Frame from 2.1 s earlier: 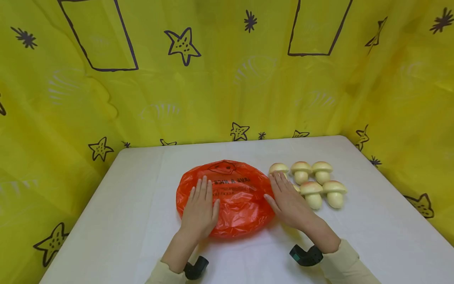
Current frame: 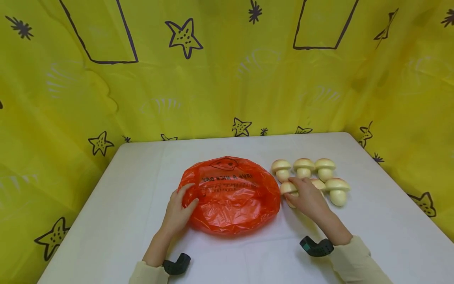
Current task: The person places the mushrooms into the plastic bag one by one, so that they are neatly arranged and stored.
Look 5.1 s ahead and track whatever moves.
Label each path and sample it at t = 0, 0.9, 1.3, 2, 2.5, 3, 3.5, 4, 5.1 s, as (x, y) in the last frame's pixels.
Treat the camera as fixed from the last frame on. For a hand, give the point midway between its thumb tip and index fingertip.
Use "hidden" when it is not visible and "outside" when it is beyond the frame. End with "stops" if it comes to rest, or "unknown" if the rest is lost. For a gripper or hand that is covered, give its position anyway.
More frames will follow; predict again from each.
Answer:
cream toy mushroom: (289, 192) (288, 193) (291, 191) (295, 185) (288, 181) (283, 181) (275, 178) (262, 176) (227, 173)
right hand: (291, 187) (288, 189) (291, 185) (295, 177) (289, 175) (284, 174) (275, 172) (263, 169) (227, 166)

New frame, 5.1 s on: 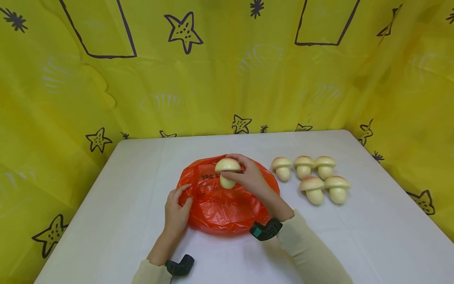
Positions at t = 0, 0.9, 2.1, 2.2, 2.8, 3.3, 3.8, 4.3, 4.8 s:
cream toy mushroom: (228, 172) (215, 169) (208, 175) (208, 175) (206, 178) stops
right hand: (227, 164) (216, 161) (210, 169) (210, 169) (211, 172) (210, 171) (212, 172) (214, 173) (217, 172)

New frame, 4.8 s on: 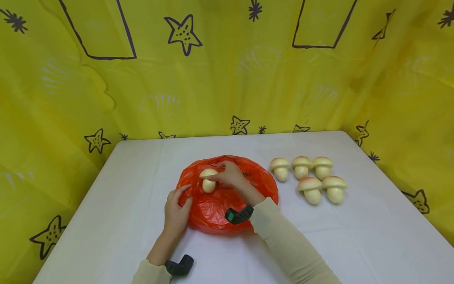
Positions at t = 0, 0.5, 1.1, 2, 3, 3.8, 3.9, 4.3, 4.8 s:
right hand: (216, 172) (222, 170) (230, 166) (259, 163) (288, 160) (314, 164) (316, 165) (323, 169) (318, 182)

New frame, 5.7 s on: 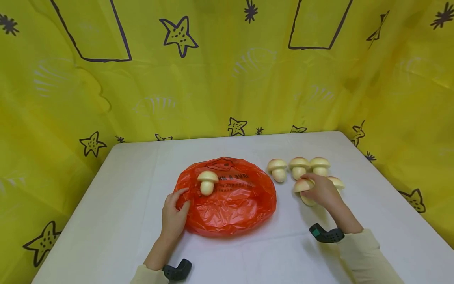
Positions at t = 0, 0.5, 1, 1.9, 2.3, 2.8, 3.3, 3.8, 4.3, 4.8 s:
cream toy mushroom with pink-tinged cap: (306, 191) (304, 191) (304, 190) (304, 188) (304, 187) (298, 188) (293, 184) (284, 179) (268, 181) (259, 178)
right hand: (307, 187) (303, 188) (301, 188) (301, 183) (300, 181) (295, 181) (291, 176) (281, 172) (265, 174) (256, 171)

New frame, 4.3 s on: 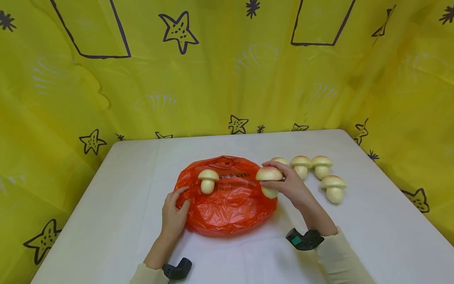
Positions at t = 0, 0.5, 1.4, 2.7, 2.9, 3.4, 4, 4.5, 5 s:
cream toy mushroom with pink-tinged cap: (270, 181) (260, 178) (239, 178) (229, 180) (229, 181) (228, 181) (226, 182) stops
right hand: (266, 174) (257, 170) (234, 172) (226, 173) stops

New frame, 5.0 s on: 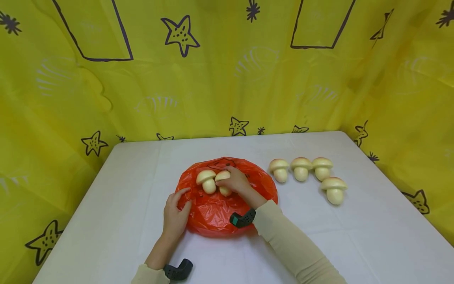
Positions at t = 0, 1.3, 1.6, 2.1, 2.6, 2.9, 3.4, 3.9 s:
right hand: (223, 175) (241, 172) (253, 171) (269, 167) (282, 167) (291, 165) (307, 165) (329, 167)

